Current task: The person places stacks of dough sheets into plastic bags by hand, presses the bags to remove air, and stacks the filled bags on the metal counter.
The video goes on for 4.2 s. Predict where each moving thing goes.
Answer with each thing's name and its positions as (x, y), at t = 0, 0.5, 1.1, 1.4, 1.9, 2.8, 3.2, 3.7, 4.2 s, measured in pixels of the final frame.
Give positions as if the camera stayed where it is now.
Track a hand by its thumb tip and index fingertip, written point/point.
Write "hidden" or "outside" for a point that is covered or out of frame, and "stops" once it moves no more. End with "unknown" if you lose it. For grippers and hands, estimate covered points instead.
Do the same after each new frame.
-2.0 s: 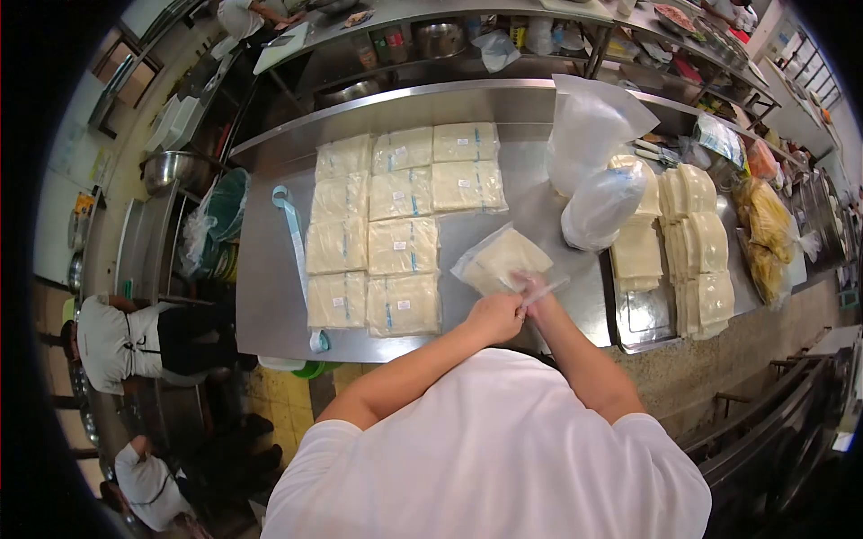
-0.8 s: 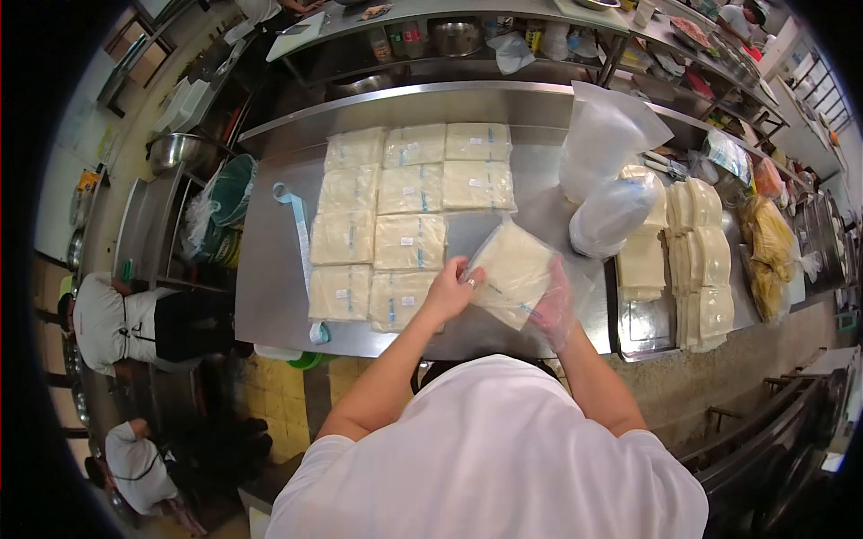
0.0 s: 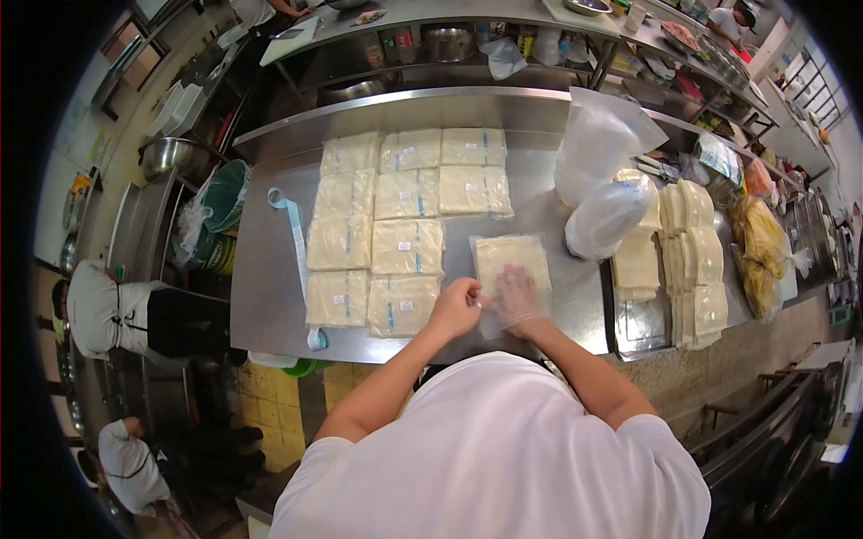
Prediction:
left hand: (490, 301)/(478, 289) (528, 338)/(513, 300) (508, 329)/(505, 319) (497, 322)/(500, 320) (477, 282)/(481, 274) (481, 279)/(479, 270) (509, 329)/(501, 299) (494, 328)/(489, 315) (485, 304)/(469, 309)
right hand: (493, 305)/(499, 273) (522, 318)/(515, 291) (496, 315)/(499, 277) (482, 279)/(479, 254) (480, 292)/(479, 266) (492, 303)/(506, 267) (530, 340)/(529, 314) (549, 326)/(551, 308) (541, 304)/(550, 298)

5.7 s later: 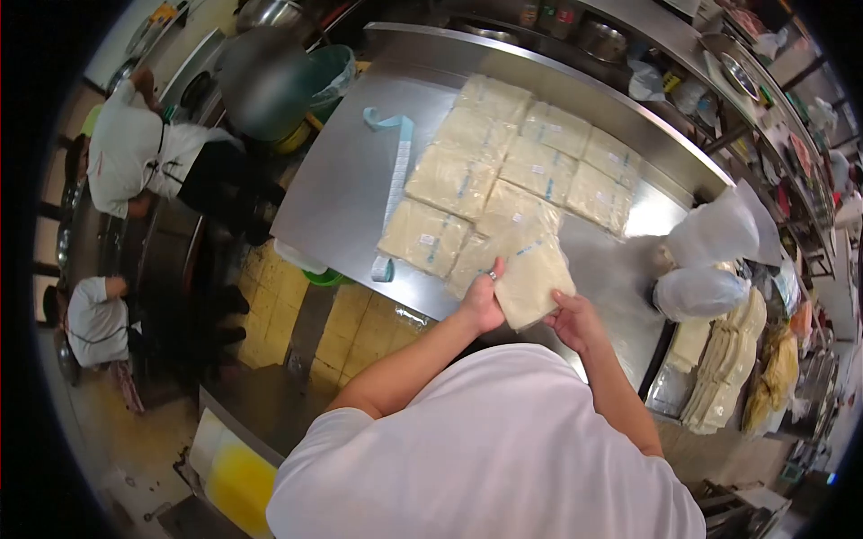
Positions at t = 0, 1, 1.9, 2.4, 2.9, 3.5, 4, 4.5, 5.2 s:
plastic bag filled with dough sheets: (531, 280) (418, 234) (427, 237) stops
clear plastic bag: hidden hidden (726, 302) (760, 303) (661, 334) (649, 333) (625, 329) (631, 281) (615, 262)
stack of dough sheets: (689, 342) (689, 342) (689, 342) (689, 342) (689, 342) (688, 336) (697, 325) (714, 346) (616, 312)
left hand: (502, 258)/(531, 261) (413, 258)/(416, 269) (630, 326)/(632, 314) (648, 332)/(648, 321) (654, 323)/(653, 314) (651, 331)/(649, 320) (631, 317)/(631, 312) (635, 269)/(634, 261) (618, 301)/(628, 291)
right hand: (557, 288)/(547, 282) (449, 247)/(451, 222) (705, 313)/(718, 293) (782, 313)/(784, 305) (691, 348)/(693, 340) (677, 351)/(685, 333) (705, 341)/(707, 329) (732, 371)/(734, 341) (634, 324)/(624, 301)

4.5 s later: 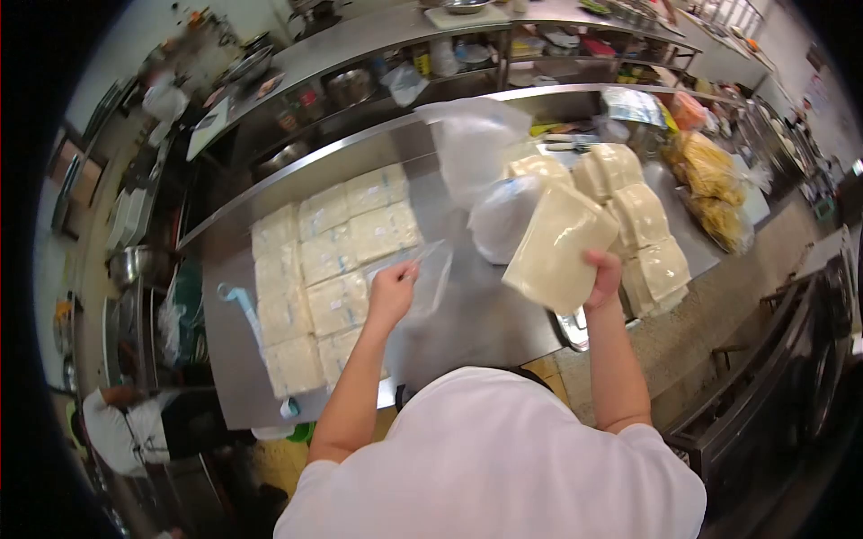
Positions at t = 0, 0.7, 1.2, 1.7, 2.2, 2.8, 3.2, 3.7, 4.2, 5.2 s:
clear plastic bag: (423, 279) (376, 288) (398, 288) (392, 277) (404, 289) (441, 290) (420, 285) (428, 304) (441, 320) (431, 299)
stack of dough sheets: (560, 248) (440, 310) (447, 299) (428, 291) (437, 287) (453, 285) (425, 284) (432, 301) (440, 317) (434, 296)
left hand: (414, 269)/(413, 262) (405, 311)/(411, 294) (405, 328)/(399, 327) (410, 306)/(404, 296) (425, 315)/(424, 306) (433, 318)/(428, 321) (439, 296)/(432, 292) (470, 322)/(472, 318) (399, 276)/(401, 279) (479, 319)/(473, 318)
right hand: (591, 253)/(567, 225) (444, 312)/(433, 298) (445, 300)/(444, 286) (420, 317)/(417, 294) (435, 306)/(429, 289) (452, 284)/(444, 271) (426, 293)/(425, 291) (441, 311)/(437, 309) (450, 324)/(445, 312) (443, 319)/(441, 305)

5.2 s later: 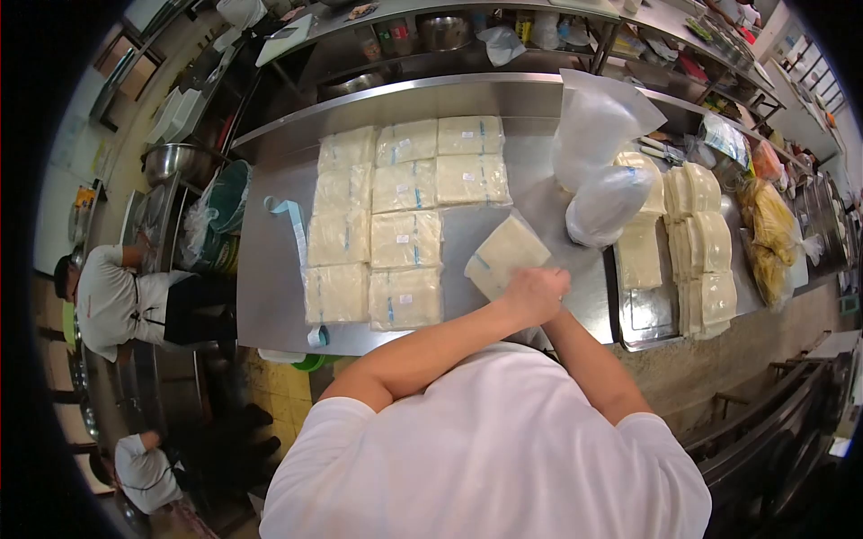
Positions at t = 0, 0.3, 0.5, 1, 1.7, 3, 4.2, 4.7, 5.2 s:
clear plastic bag: (510, 259) (517, 260) (516, 257) (528, 268) (524, 280) (536, 237) (510, 247) (499, 280) (499, 278)
stack of dough sheets: (510, 257) (515, 258) (513, 254) (524, 263) (519, 279) (530, 223) (511, 238) (500, 268) (500, 270)
left hand: (561, 291)/(555, 289) (529, 313)/(526, 305) (525, 317)/(522, 317) (485, 267)/(486, 274) (499, 238)/(497, 248) (457, 275)/(458, 296) (461, 277)/(460, 278) (497, 271)/(490, 246) (476, 319)/(468, 328)
right hand: (509, 282)/(509, 268) (522, 261)/(514, 258) (520, 254)/(517, 251) (567, 246)/(531, 242) unknown

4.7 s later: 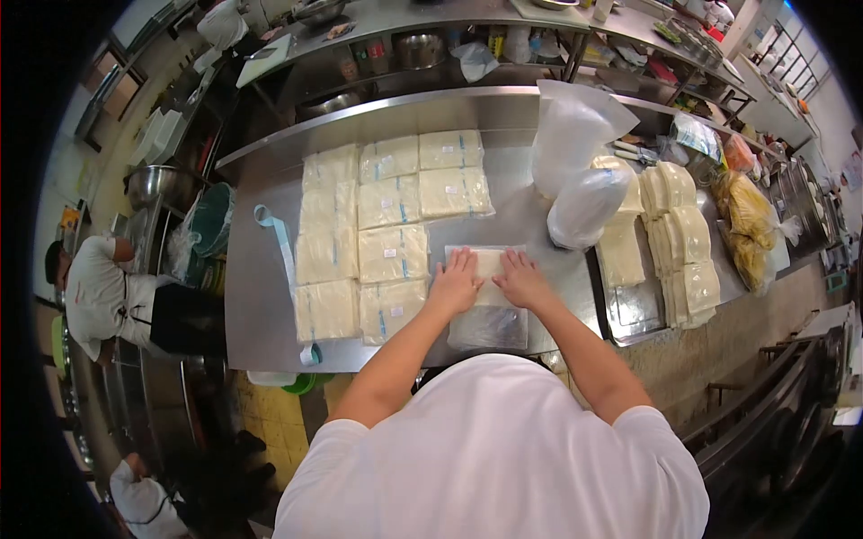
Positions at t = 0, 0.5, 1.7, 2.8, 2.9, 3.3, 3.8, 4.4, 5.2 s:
clear plastic bag: (487, 287) (486, 286) (473, 271) (388, 157) stops
stack of dough sheets: (487, 276) (487, 278) (473, 272) (388, 157) stops
clear plastic bag: hidden hidden hidden hidden hidden hidden (574, 185) (629, 181) (571, 288)
left hand: (484, 279)/(476, 254) (467, 327)/(459, 337) (484, 292)/(476, 269) (363, 166)/(359, 162) (367, 172)/(361, 160) (387, 193)/(386, 175) (441, 204)/(435, 189) (539, 276)/(536, 262) (554, 290)/(555, 288)
right hand: (500, 277)/(507, 253) (511, 319)/(513, 329) (487, 262)/(488, 268) (413, 152)/(418, 149) (414, 159)/(421, 155) (423, 161)/(428, 154) (574, 193)/(576, 173) (681, 170)/(680, 163) (613, 286)/(613, 283)

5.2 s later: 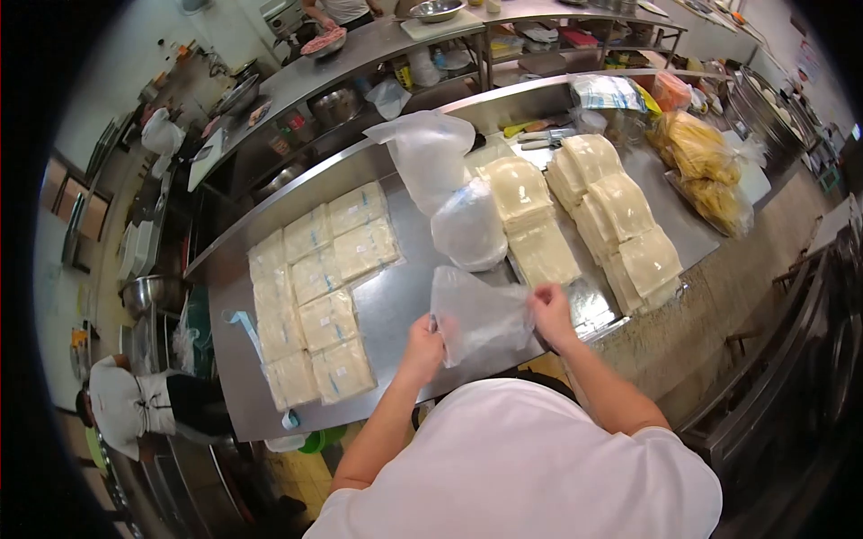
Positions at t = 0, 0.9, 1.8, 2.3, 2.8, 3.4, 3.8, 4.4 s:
clear plastic bag: (480, 315) (417, 346) (359, 277) (360, 303) (365, 305) (372, 311) (361, 288) (371, 288)
stack of dough sheets: (545, 256) (539, 260) (431, 301) (395, 339) (414, 312) (415, 313) (399, 306) (408, 311)
left hand: (453, 325)/(456, 322) (388, 330)/(388, 330) (342, 277)/(343, 279) (367, 306)/(371, 301) (363, 335)/(360, 328) (376, 347)/(369, 348) (364, 307)/(358, 293) (374, 335)/(371, 326)
right hand: (537, 296)/(537, 292) (540, 248)/(540, 242) (453, 313)/(435, 273) (397, 348)/(386, 319) (410, 316)/(405, 303) (408, 321)/(410, 300) (392, 335)/(392, 309) (402, 329)/(402, 300)

